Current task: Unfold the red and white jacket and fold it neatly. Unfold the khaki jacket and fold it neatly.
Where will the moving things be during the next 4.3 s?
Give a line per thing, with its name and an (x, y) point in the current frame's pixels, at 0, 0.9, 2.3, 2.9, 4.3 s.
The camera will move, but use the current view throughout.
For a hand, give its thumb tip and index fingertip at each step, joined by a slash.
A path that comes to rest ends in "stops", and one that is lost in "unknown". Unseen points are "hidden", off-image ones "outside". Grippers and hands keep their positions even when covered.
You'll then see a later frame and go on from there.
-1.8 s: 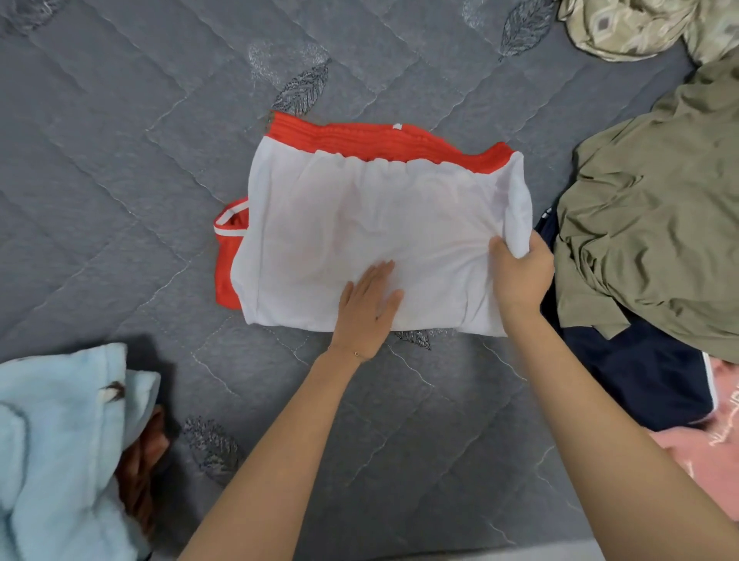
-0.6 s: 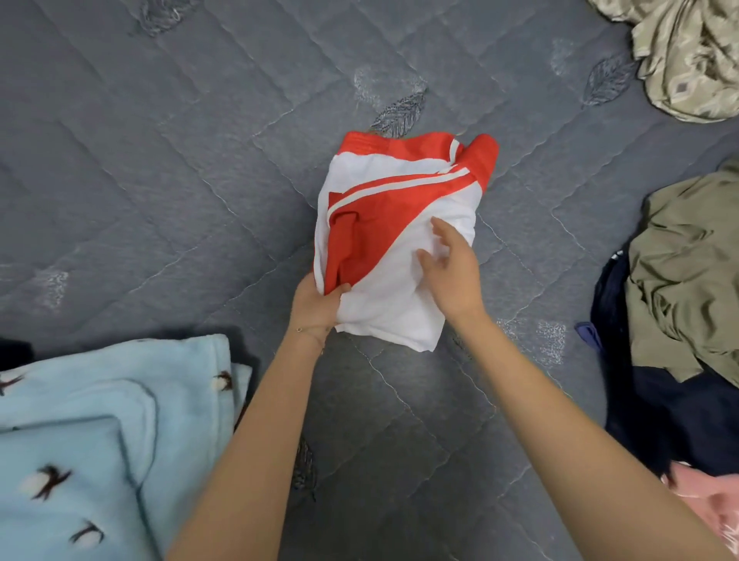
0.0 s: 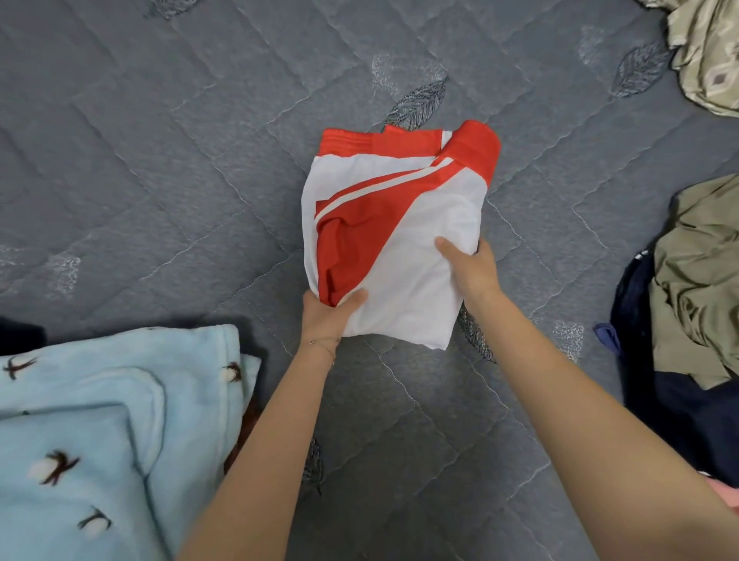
red and white jacket: (395, 235) (396, 285) (344, 336) (88, 377) (95, 457)
left hand: (366, 292)/(333, 287) (343, 298)/(295, 290) (141, 453)/(138, 463) outside outside
right hand: (435, 239)/(457, 236) (466, 314)/(557, 290) (478, 451)/(449, 393) outside outside

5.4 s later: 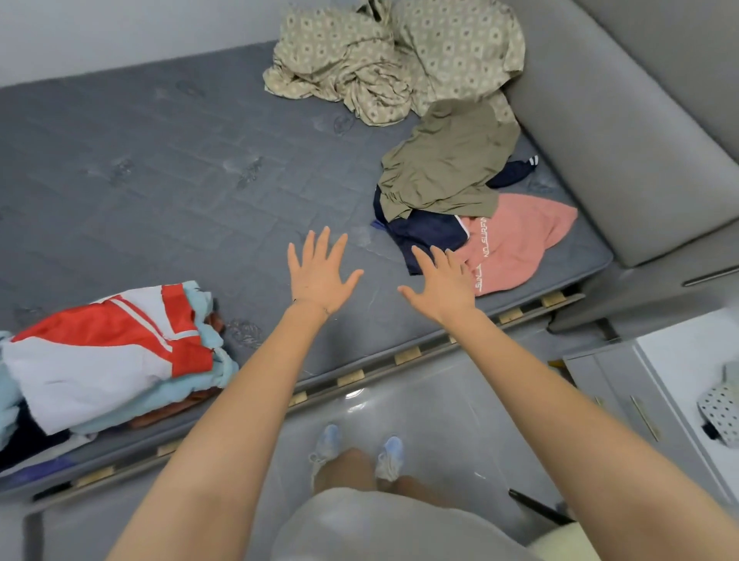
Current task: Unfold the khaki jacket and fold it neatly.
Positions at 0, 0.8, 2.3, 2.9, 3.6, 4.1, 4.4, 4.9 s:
khaki jacket: (448, 164) (448, 164) (445, 172) (464, 150) (411, 134) (355, 147) (284, 160) (295, 219)
left hand: (359, 267)/(341, 233) (412, 207)/(399, 184) (421, 192)/(412, 195) (450, 119)/(445, 125) (399, 18)/(397, 46) (305, 21)/(298, 60) (189, 11)/(173, 55) (222, 102)/(198, 125)
right hand: (401, 283)/(420, 243) (458, 219)/(475, 195) (457, 200)/(456, 199) (462, 125)/(487, 126) (442, 3)/(479, 18) (366, 6)/(405, 27) outside/(311, 23) (291, 107)/(324, 121)

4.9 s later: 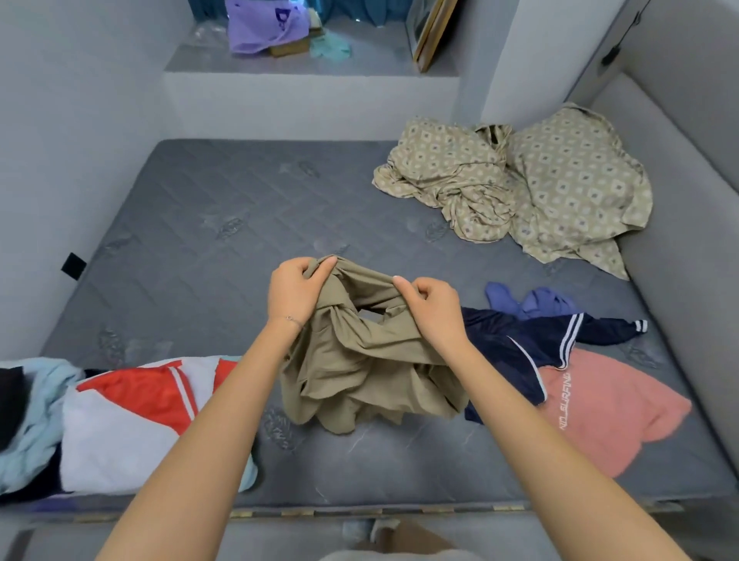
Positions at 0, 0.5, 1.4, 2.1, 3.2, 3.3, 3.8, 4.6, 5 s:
khaki jacket: (364, 353) (359, 353) (354, 356) (334, 357) (353, 360) (352, 359) (342, 344) (335, 289) (350, 306)
left hand: (332, 257)/(303, 281) (331, 309)/(331, 330) (320, 359)/(305, 352) (304, 323)/(301, 331) (345, 401)/(342, 397) (345, 384)/(343, 387) (318, 302)/(323, 300) (312, 201)/(318, 196) (334, 291)/(327, 284)
right hand: (397, 277)/(426, 302) (389, 318)/(403, 338) (331, 385)/(342, 347) (333, 327)/(349, 336) (356, 388)/(365, 369) (356, 386)/(364, 364) (344, 326)/(347, 328) (355, 254)/(358, 262) (355, 231)/(357, 231)

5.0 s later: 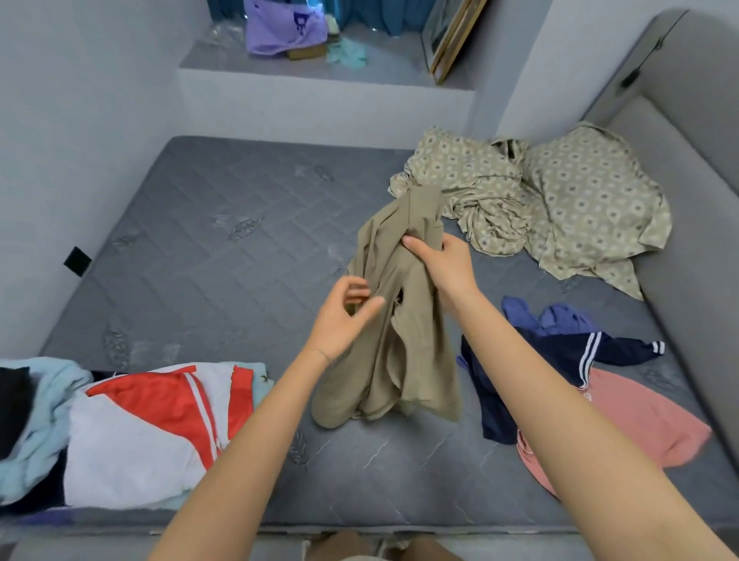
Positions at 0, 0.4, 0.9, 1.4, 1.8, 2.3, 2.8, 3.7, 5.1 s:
khaki jacket: (395, 318) (385, 330) (388, 322) (384, 351) (379, 356) (381, 307) (371, 297) (358, 315) (370, 297)
left hand: (378, 301)/(370, 293) (342, 289)/(342, 297) (317, 293)/(319, 301) (423, 314)/(417, 259) (399, 298)/(394, 302) (381, 227)/(386, 225) (367, 198)/(371, 196) (340, 243)/(340, 240) (364, 253)/(360, 245)
right hand: (405, 240)/(406, 240) (420, 273)/(420, 270) (451, 271)/(452, 281) (399, 284)/(407, 292) (423, 287)/(428, 277) (411, 321)/(443, 304) (383, 289)/(403, 280) (388, 278)/(386, 273) (374, 275)/(391, 292)

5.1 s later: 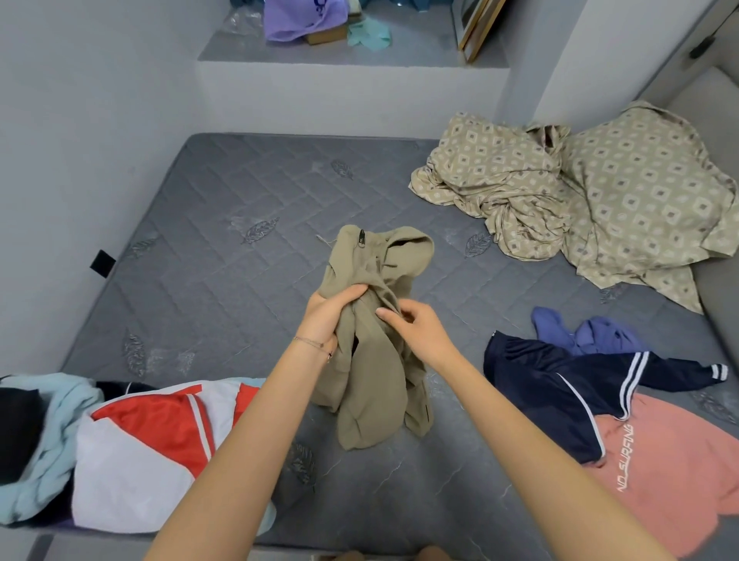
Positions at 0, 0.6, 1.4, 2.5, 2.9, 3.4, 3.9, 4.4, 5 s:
khaki jacket: (372, 335) (366, 355) (356, 358) (348, 379) (355, 383) (396, 453) outside (419, 454) (393, 395)
left hand: (364, 286)/(361, 276) (328, 285)/(331, 274) (325, 286)/(327, 284) (283, 287)/(281, 305) (253, 248)/(246, 269) (313, 213)/(256, 272) unknown
right hand: (377, 310)/(396, 329) (415, 300)/(415, 305) (376, 316)/(369, 314) (399, 310)/(413, 345) (452, 260)/(458, 288) (513, 249)/(552, 275) unknown

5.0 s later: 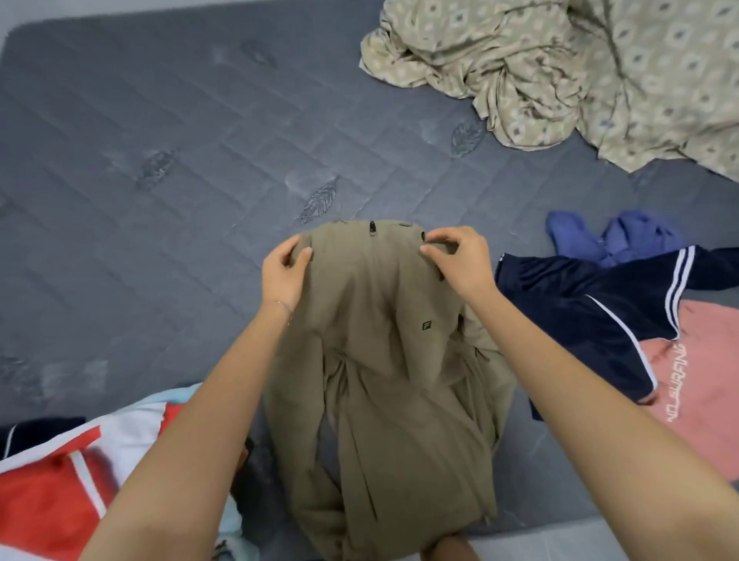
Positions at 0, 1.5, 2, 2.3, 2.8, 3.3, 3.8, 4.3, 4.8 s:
khaki jacket: (387, 387) (396, 344) (409, 339) (426, 339) (453, 343) (481, 347) (496, 334) (485, 328) (473, 323)
left hand: (309, 252)/(314, 248) (449, 284)/(449, 277) (470, 286)/(478, 265) (488, 268)/(487, 273) (503, 257)/(514, 263) (603, 313)/(600, 314) (610, 294)/(612, 299) (607, 297)/(608, 286) (640, 352)/(651, 342)
right hand: (422, 246)/(426, 239) (479, 290)/(481, 286) (467, 302)/(471, 307) (482, 301)/(500, 307) (551, 325)/(556, 341) (607, 330)/(617, 334) (701, 362)/(720, 371) (689, 378)/(691, 382) (679, 386)/(706, 376)

